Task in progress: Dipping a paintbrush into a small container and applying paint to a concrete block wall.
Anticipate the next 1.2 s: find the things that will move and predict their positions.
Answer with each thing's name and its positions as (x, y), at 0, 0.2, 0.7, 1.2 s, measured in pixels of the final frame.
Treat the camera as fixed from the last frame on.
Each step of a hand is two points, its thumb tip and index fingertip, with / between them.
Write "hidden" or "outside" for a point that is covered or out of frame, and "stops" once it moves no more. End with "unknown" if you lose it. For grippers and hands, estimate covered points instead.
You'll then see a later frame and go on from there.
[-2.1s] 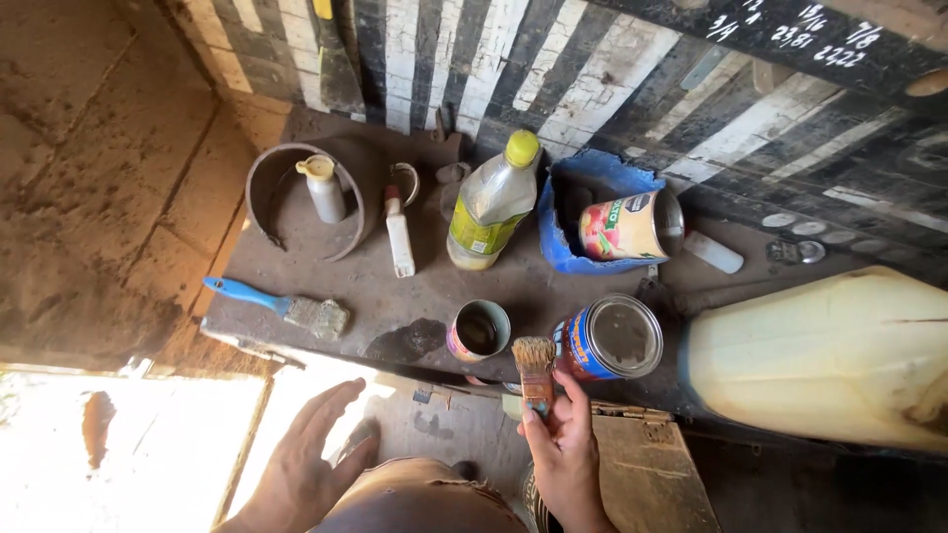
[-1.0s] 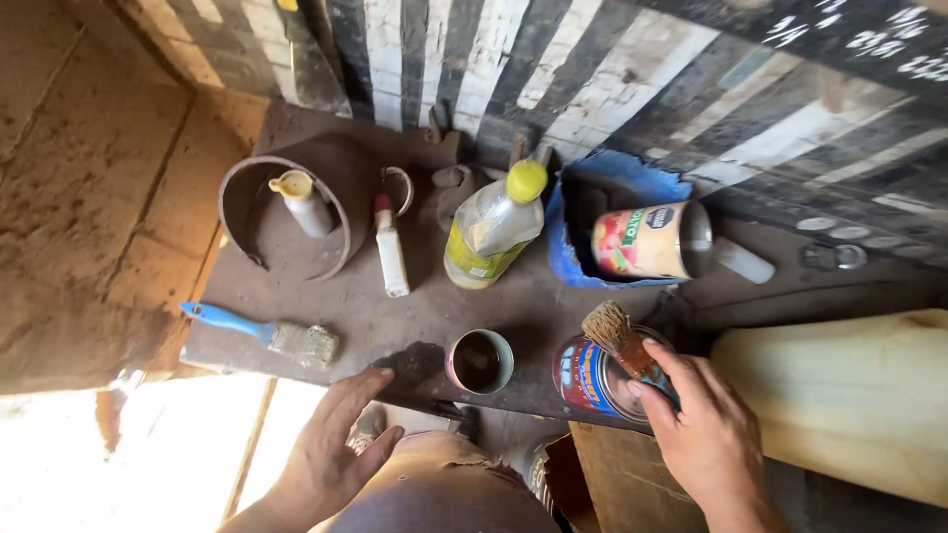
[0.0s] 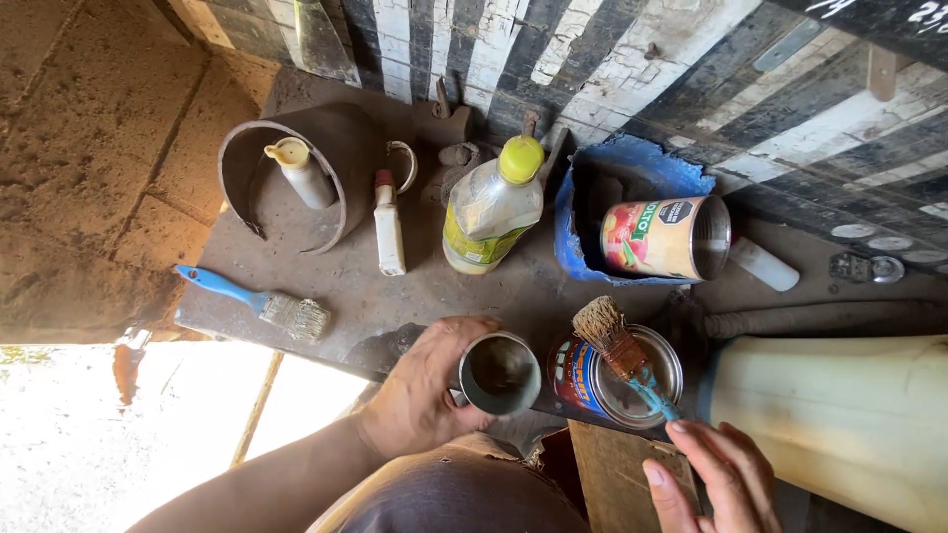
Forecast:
small open tin can with pink label: (498, 373) (546, 415) (581, 446) (586, 454)
left hand: (508, 414)/(500, 338) (542, 458)/(543, 354) (566, 484)/(579, 377) (567, 490)/(582, 386)
right hand: (655, 456)/(677, 427) (649, 468)/(666, 436) (634, 474)/(660, 448) (625, 485)/(670, 453)

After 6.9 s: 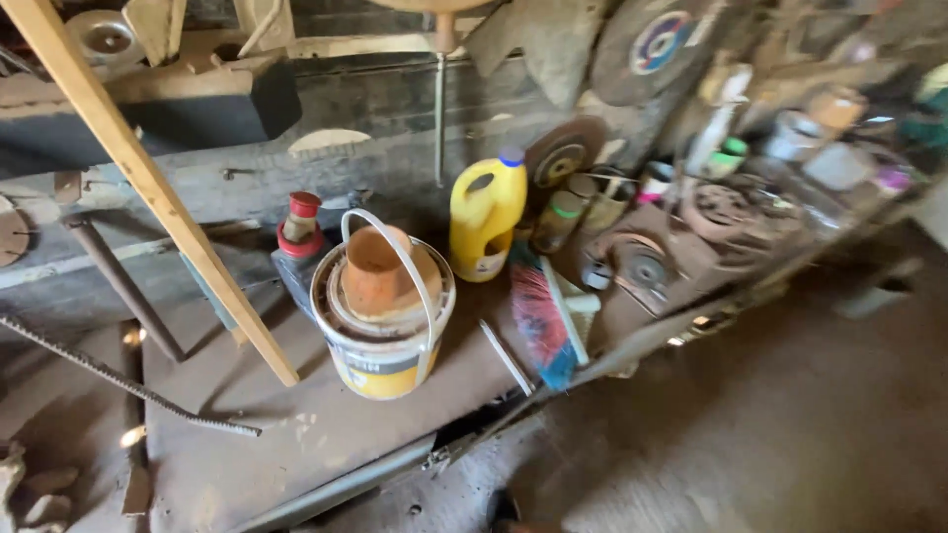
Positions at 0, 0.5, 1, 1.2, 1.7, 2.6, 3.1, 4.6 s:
white and yellow paint bucket with wooden piece on lid: (385, 323) (385, 323) (385, 295) (384, 299) (328, 349) (308, 354) stops
small white tin can with dark interior: hidden hidden (372, 246) (372, 246) (372, 246) (362, 270) (507, 345) (540, 316)
wooden-handled paintbrush with red bristles: hidden (360, 222) (360, 222) (360, 222) (360, 222) (360, 222) (509, 312) (511, 367)

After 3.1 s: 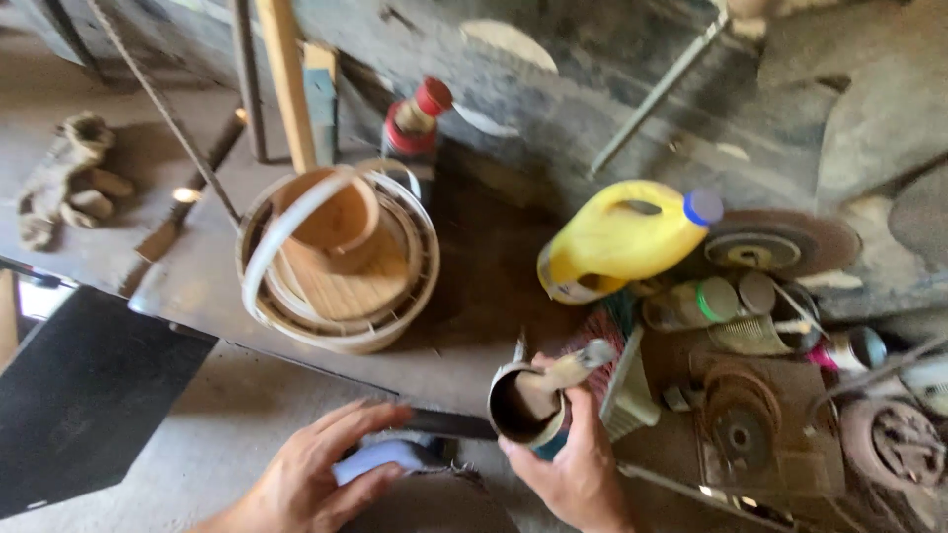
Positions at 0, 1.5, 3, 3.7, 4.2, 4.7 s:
small white tin can with dark interior: (529, 406) (588, 404) (469, 361) stops
wooden-handled paintbrush with red bristles: (560, 376) (504, 452) (308, 424) (328, 432) (326, 445) (324, 444)
left hand: (396, 472)/(405, 413) (432, 515)/(447, 474) (215, 484)/(270, 431) (228, 471)/(281, 430) (225, 478)/(274, 442) (278, 485)/(310, 431)
right hand: (504, 439)/(546, 371) (566, 443)/(607, 368) (433, 393)/(490, 332) (368, 452)/(380, 376) (364, 469)/(373, 387) (321, 477)/(358, 400)

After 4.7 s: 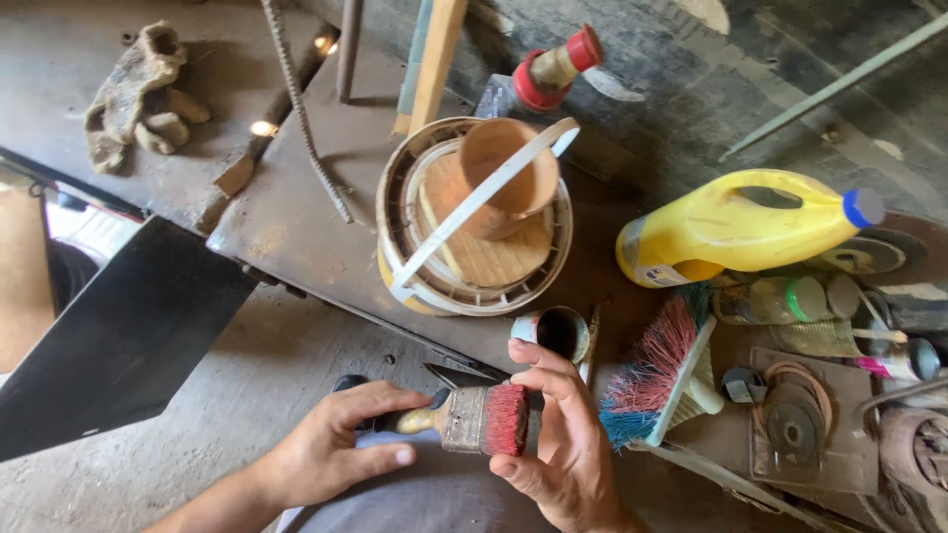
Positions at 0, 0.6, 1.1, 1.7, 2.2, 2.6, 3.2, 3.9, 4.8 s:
wooden-handled paintbrush with red bristles: (456, 420) (414, 411) (363, 432) (340, 435) (350, 416) (344, 406) (315, 405) (283, 434) (469, 466)
left hand: (413, 458)/(432, 404) (380, 433)/(414, 412) (316, 453)/(342, 470) (292, 456)/(313, 463) (303, 434)/(330, 438) (305, 429)/(315, 436) (278, 436)/(286, 451) (250, 476)/(250, 486) (463, 509)/(428, 526)
right hand: (501, 465)/(513, 385) (437, 454)/(464, 370) (429, 418)/(415, 410) (396, 421)/(392, 408) (435, 392)/(425, 381) (449, 412)/(453, 389) (355, 408)/(367, 362) (328, 470)/(324, 461) (580, 398)/(619, 341)

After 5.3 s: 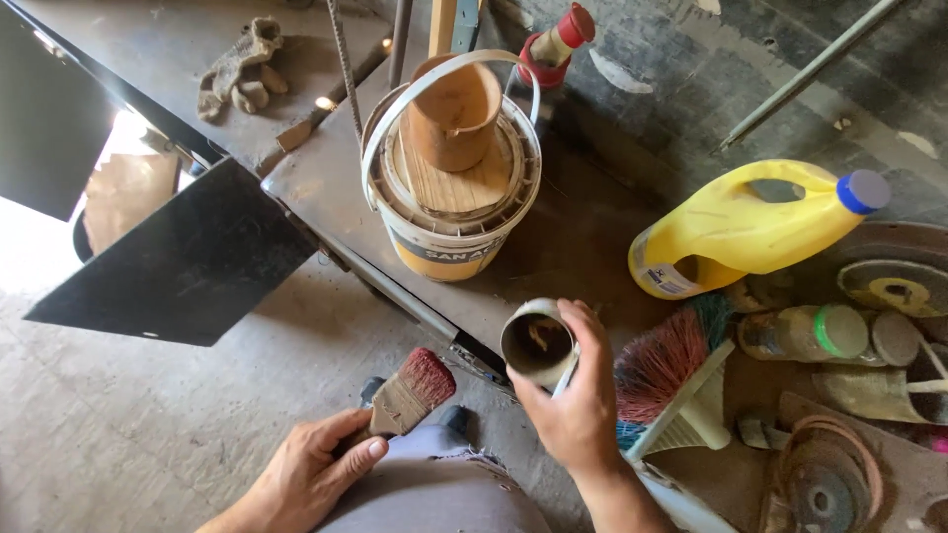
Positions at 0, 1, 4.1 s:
small white tin can with dark interior: (539, 342) (633, 448) outside
wooden-handled paintbrush with red bristles: (400, 403) (458, 393) outside
left hand: (383, 442)/(386, 446) (436, 427)/(422, 438) outside
right hand: (509, 364)/(570, 312) (596, 481)/(668, 412) outside

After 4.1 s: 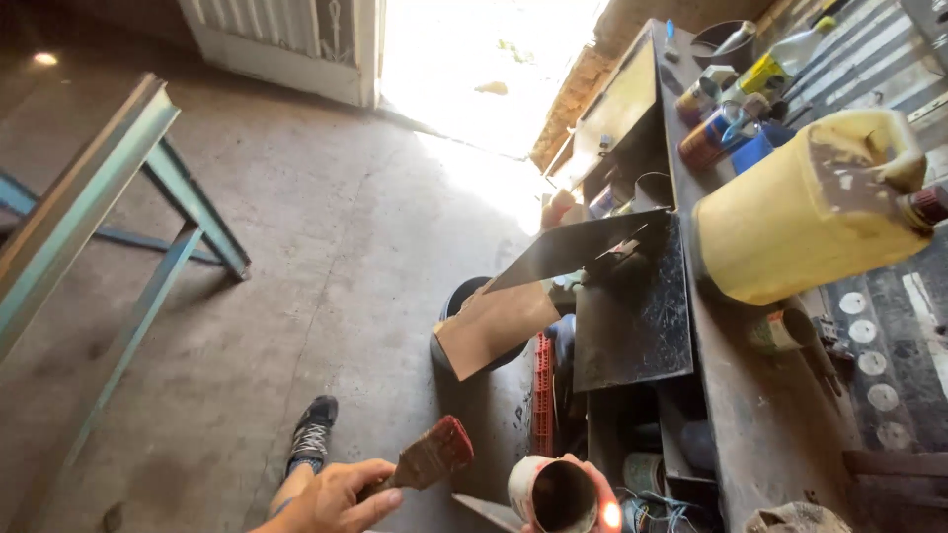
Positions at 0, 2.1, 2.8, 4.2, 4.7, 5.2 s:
small white tin can with dark interior: (554, 495) (621, 29) (693, 47) stops
wooden-handled paintbrush with red bristles: (421, 462) hidden (636, 2) (714, 21) (719, 15) (719, 15)
right hand: (530, 518)/(583, 466) outside/(646, 13) (693, 19)/(722, 36) (668, 57)/(664, 75) (692, 59)/(704, 80) (708, 55)/(731, 82)

